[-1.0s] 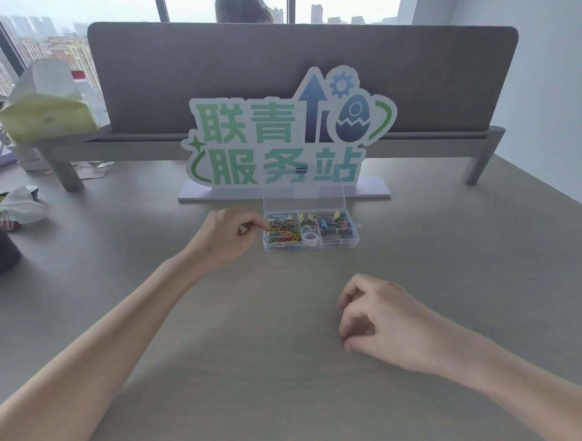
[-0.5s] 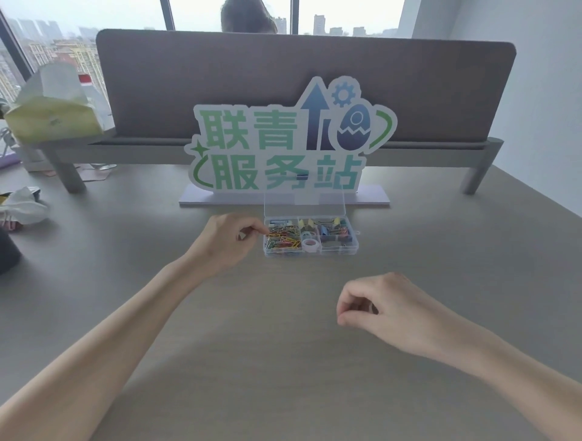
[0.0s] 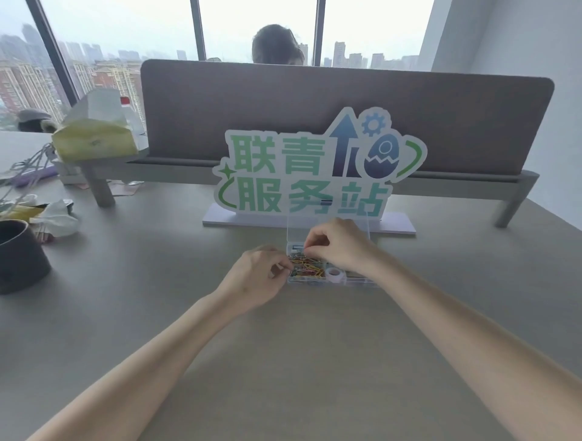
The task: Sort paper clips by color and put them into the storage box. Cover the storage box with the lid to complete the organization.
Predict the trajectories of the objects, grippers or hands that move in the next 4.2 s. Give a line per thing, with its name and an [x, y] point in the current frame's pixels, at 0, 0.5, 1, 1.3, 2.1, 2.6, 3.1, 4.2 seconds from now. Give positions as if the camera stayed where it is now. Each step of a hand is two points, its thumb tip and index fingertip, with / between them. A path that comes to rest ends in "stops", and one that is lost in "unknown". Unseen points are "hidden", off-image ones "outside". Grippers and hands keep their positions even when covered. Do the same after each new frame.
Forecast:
clear plastic storage box hinged lid: [327, 224] [327, 224] [327, 224] [327, 224] [333, 221] [336, 239] [336, 260] [335, 263]
left hand: [285, 270]/[291, 271] [285, 269]/[290, 271] [285, 263]/[296, 244] [288, 263]/[299, 246] [287, 212]/[292, 214] [299, 232]/[304, 232] [319, 248]/[318, 242] [318, 256]/[318, 251]
right hand: [304, 253]/[305, 253] [306, 256]/[302, 253] [318, 254]/[310, 252] [319, 248]/[313, 246] [356, 203]/[361, 196] [340, 222]/[338, 227] [346, 255]/[339, 241] [335, 284]/[330, 245]

